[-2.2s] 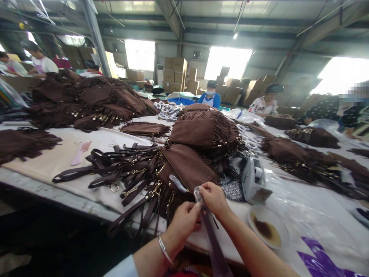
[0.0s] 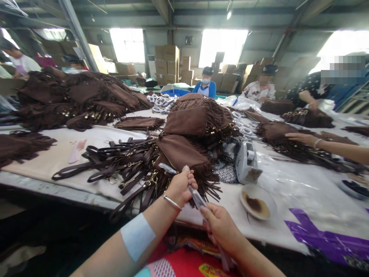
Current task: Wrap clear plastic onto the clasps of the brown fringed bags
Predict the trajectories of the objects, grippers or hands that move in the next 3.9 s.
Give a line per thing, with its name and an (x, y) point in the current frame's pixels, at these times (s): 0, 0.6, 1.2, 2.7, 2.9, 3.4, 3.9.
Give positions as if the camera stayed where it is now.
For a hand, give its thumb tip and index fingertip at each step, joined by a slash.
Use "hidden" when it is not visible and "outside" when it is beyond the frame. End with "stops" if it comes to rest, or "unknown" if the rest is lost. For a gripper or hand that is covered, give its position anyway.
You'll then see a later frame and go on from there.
long clear plastic sleeve: (199, 202) (193, 202) (164, 237) (181, 184) (181, 184) (177, 188) (175, 190)
left hand: (188, 166)/(192, 172) (186, 187)/(194, 192) (179, 192)/(179, 203) (183, 192)/(181, 202) (183, 191)/(182, 202) (178, 194)/(178, 205) (171, 202)/(174, 208)
right hand: (198, 206)/(202, 216) (193, 208)/(193, 219) (178, 192)/(175, 194) (259, 164)/(258, 166) (256, 172)/(254, 175) (219, 185)/(219, 190) (176, 196)/(177, 205)

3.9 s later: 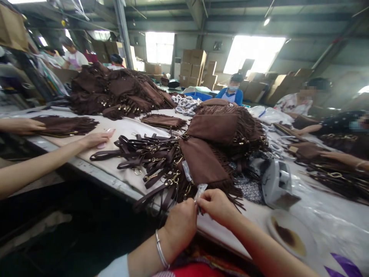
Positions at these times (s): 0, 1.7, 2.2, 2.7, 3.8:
long clear plastic sleeve: (199, 195) (198, 219) (201, 218) stops
left hand: (195, 206)/(197, 213) (200, 212)/(203, 217) unknown
right hand: (200, 201)/(202, 211) (205, 213)/(206, 211) (208, 207)/(209, 206) (202, 206)/(206, 207) (214, 199)/(197, 201)

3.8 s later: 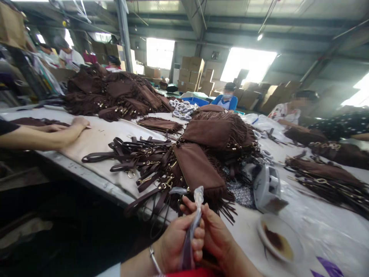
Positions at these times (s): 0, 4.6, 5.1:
right hand: (206, 204)/(189, 205) (218, 189)/(218, 182) (219, 202)/(217, 193)

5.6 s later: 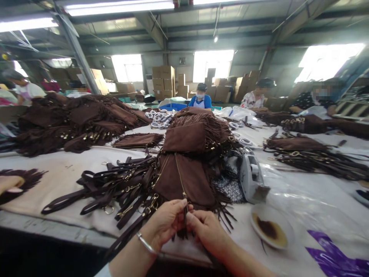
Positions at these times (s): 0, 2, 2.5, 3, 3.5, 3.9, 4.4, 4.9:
small clear plastic piece: hidden hidden (289, 201) (292, 207) (197, 211) (199, 218) (199, 222) (196, 222)
right hand: (187, 212)/(191, 231) (296, 197)/(298, 200) (298, 193)/(301, 198) (301, 206)/(303, 211) (203, 211)/(200, 201) (198, 208)/(199, 215) (200, 220)/(203, 227) (197, 222)/(198, 227)

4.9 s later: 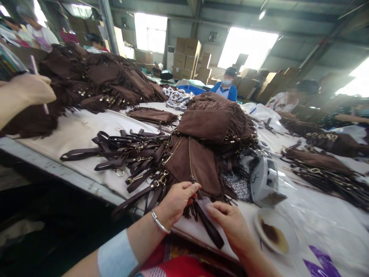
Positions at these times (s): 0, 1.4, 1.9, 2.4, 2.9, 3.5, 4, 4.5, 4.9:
small clear plastic piece: (205, 208) (179, 212) (176, 201) (178, 189) (178, 182) (178, 178) (178, 180) (182, 182) (183, 181)
left hand: (200, 185)/(200, 192) (177, 203)/(178, 207) (173, 191)/(173, 197) (184, 184)/(178, 193) (183, 181)/(179, 190) (182, 181)/(179, 189) (181, 181)/(179, 190) (183, 181)/(181, 188) (187, 180)/(183, 190)
right hand: (207, 207)/(205, 212) (180, 200)/(180, 207) (181, 199)/(183, 206) (179, 193)/(178, 200) (184, 185)/(182, 187) (182, 182)/(183, 186) (181, 181)/(184, 183) (189, 187)/(182, 181) (282, 182)/(281, 180)

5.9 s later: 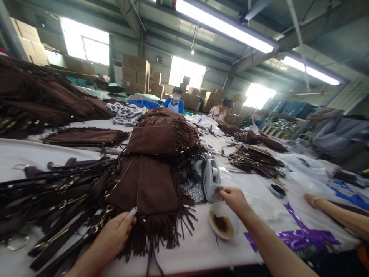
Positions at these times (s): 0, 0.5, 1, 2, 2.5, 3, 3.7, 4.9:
brown fringed bag with wrist strap: (145, 187) (143, 191) (140, 184) (141, 190) (142, 187) (138, 183) (139, 184) (172, 201)
small clear plastic piece: (133, 212) (131, 217) (132, 217) (132, 219) (125, 221) (124, 215) hidden hidden
left hand: (137, 212)/(135, 223) (131, 219)/(132, 232) (125, 231)/(131, 231) (127, 222)/(127, 237) (125, 223)/(122, 234) (118, 223)/(120, 232) (115, 226)/(122, 228) (162, 181)/(166, 179)
right hand: (222, 193)/(221, 198) (195, 205)/(195, 209) (129, 217)/(134, 227) (137, 223)/(140, 216) (134, 223)/(135, 217) (137, 202)/(132, 204) (118, 218)/(121, 219) outside/(170, 251)

